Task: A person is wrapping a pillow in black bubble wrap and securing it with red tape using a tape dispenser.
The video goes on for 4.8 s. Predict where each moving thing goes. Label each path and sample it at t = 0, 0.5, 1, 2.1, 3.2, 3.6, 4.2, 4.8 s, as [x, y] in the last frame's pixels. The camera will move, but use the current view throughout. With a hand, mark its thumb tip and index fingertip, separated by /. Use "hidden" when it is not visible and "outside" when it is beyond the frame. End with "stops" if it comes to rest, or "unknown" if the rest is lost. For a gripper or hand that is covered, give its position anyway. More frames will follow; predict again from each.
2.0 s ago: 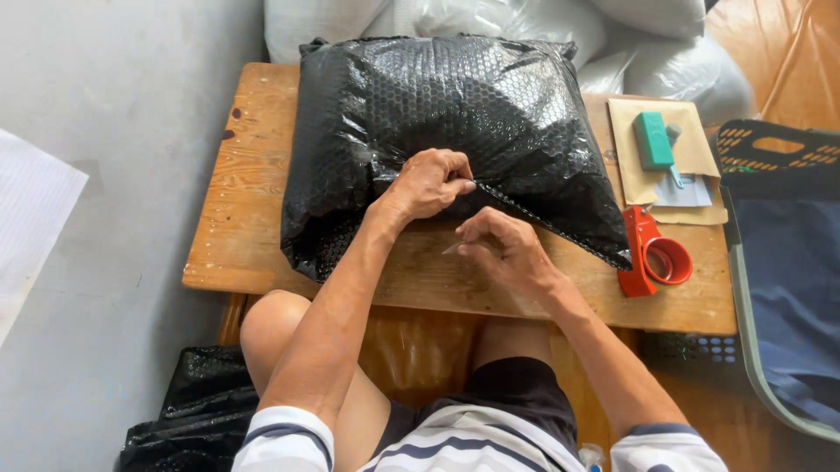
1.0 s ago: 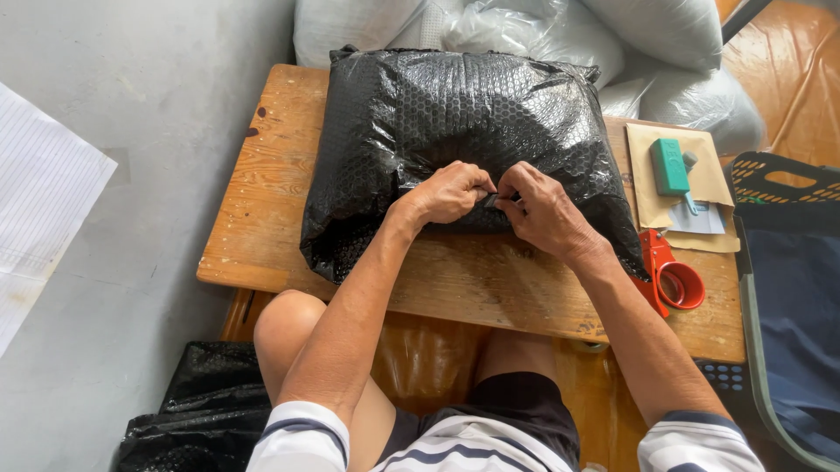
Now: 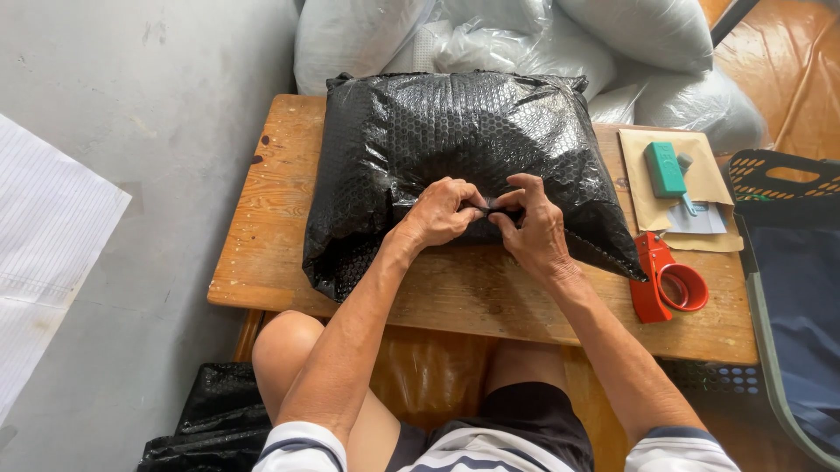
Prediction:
piece of clear tape: [488, 211] [484, 211] [486, 203] [477, 195] [497, 224] stops
left hand: [477, 217]/[481, 211] [476, 228]/[476, 215] [473, 216]/[460, 202] [462, 187]/[449, 203] [397, 167]/[347, 145] [359, 179]/[292, 172] [563, 288]/[560, 286] [581, 289]/[587, 291]
right hand: [495, 217]/[512, 181] [490, 212]/[501, 191] [489, 209]/[509, 186] [475, 194]/[516, 175] [600, 211]/[602, 192] [588, 238]/[593, 214] [607, 328]/[610, 317] [565, 327]/[582, 312]

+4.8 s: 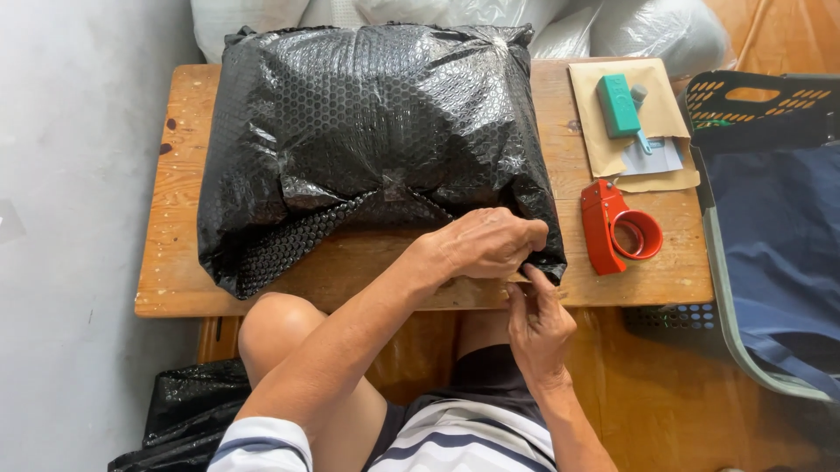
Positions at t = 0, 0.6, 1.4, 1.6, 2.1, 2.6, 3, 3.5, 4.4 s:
left hand: [523, 244]/[530, 245] [530, 261]/[509, 273] [506, 298]/[505, 262] [497, 259]/[507, 255] [511, 267]/[515, 258] [514, 249]/[522, 246] [513, 262]/[510, 256] [507, 273]/[497, 280] [508, 272]/[500, 277]
right hand: [509, 285]/[525, 268] [526, 284]/[513, 268] [540, 264]/[537, 255] [542, 256]/[539, 249] [543, 267]/[541, 269] [550, 259]/[547, 255] [532, 273]/[540, 256] [531, 266]/[555, 248] [512, 248]/[545, 233]

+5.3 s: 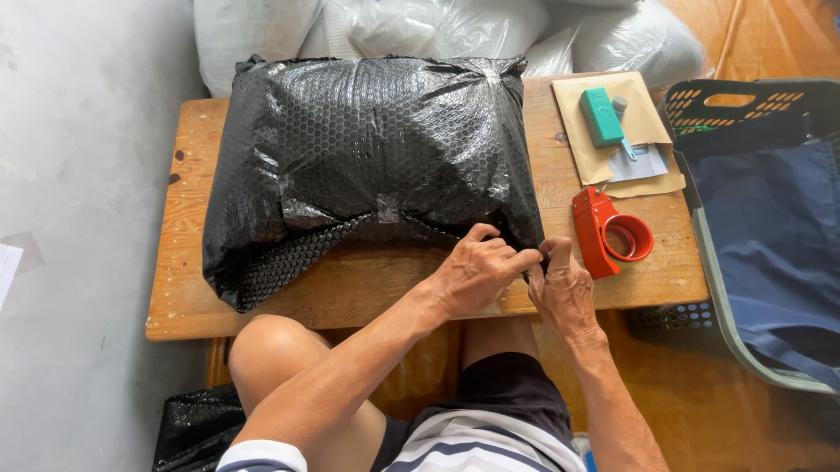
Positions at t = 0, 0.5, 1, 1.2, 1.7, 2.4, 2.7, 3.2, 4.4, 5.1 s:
left hand: [515, 261]/[529, 259] [533, 254]/[524, 262] [519, 246]/[516, 251] [516, 244]/[514, 248] [518, 256]/[514, 261] [505, 260]/[504, 259] [502, 258]/[503, 256] [508, 256]/[510, 251] [501, 259]/[510, 240] [500, 248]/[516, 246]
right hand: [535, 258]/[546, 248] [538, 256]/[544, 245] [531, 248]/[518, 242] [529, 247]/[524, 235] [522, 235]/[550, 209] [502, 253]/[531, 202] [534, 233]/[551, 212] [510, 276]/[515, 245] [519, 257]/[523, 256] [536, 236]/[547, 226]

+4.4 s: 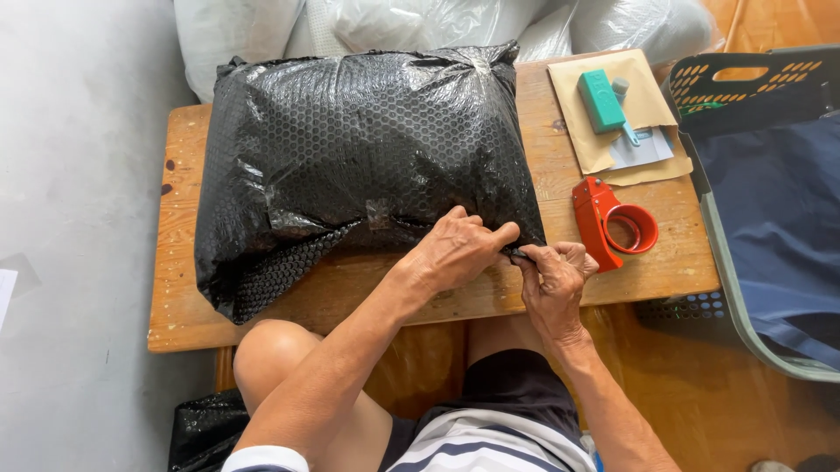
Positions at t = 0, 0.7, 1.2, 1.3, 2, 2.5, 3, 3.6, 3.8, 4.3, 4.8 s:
left hand: [495, 255]/[503, 236] [493, 244]/[509, 241] [491, 244]/[509, 238] [488, 244]/[508, 238] [507, 245]/[508, 226] [501, 227]/[491, 223] [504, 233]/[496, 231] [494, 243]/[496, 238] [493, 241]/[495, 239] [489, 244]/[490, 243] [498, 227]/[491, 227]
right hand: [513, 253]/[517, 252] [530, 230]/[541, 219] [523, 233]/[529, 236] [524, 231]/[533, 225] [519, 252]/[515, 251] [503, 255]/[517, 249] [522, 231]/[545, 222] [508, 222]/[519, 215] [510, 215]/[522, 211] [498, 236]/[524, 203] [519, 245]/[521, 242]

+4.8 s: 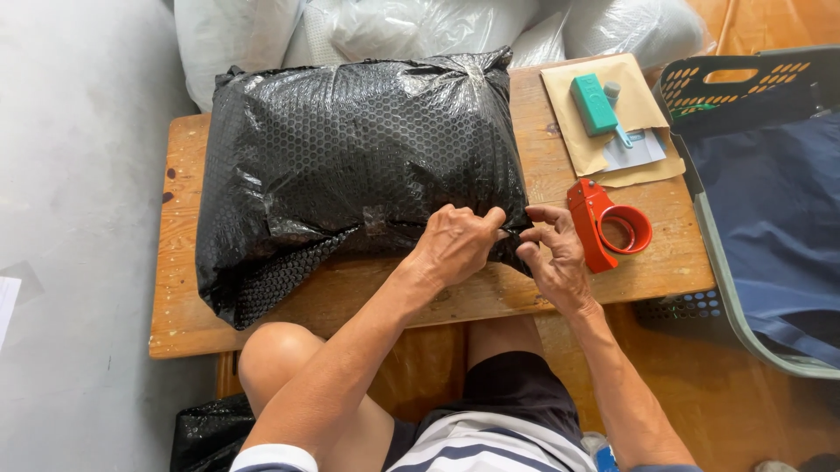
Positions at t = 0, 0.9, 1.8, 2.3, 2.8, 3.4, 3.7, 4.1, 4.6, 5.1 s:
piece of clear tape: hidden hidden hidden hidden hidden hidden hidden [621, 300] [545, 269] [507, 244]
left hand: [496, 227]/[489, 227] [496, 220]/[490, 217] [505, 229]/[503, 222] [510, 229]/[506, 221] [510, 230]/[497, 226] [510, 231]/[493, 227] [513, 230]/[494, 227] [514, 229]/[498, 226] [514, 230]/[504, 226] [505, 223]/[503, 221]
right hand: [517, 245]/[520, 242] [512, 258]/[529, 241] [522, 249]/[530, 238] [523, 245]/[525, 239] [523, 244]/[525, 239] [624, 293]/[623, 288] [625, 294]/[626, 291] [632, 302]/[634, 306] [551, 267]/[564, 262] [511, 243]/[521, 241]

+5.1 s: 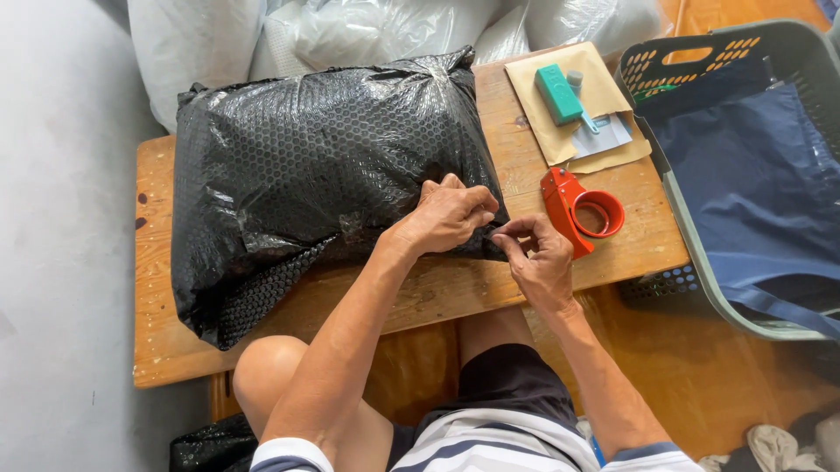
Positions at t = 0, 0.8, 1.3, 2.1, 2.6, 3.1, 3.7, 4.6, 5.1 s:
piece of clear tape: [491, 237] [486, 232] [489, 227] [493, 219] [486, 217] [485, 216] [497, 208] hidden hidden
left hand: [487, 217]/[487, 215] [479, 219]/[483, 202] [485, 237]/[491, 202] [479, 212]/[486, 196] [474, 219]/[482, 183] [478, 217]/[478, 185] [479, 213]/[482, 206] [493, 207]/[492, 182] [475, 187]/[475, 156]
right hand: [495, 236]/[505, 233] [492, 231]/[498, 230] [491, 223]/[497, 225] [491, 224]/[497, 227] [490, 219]/[495, 224] [491, 212]/[517, 202] [506, 198]/[507, 197] [515, 232]/[508, 242] [497, 237]/[505, 231]

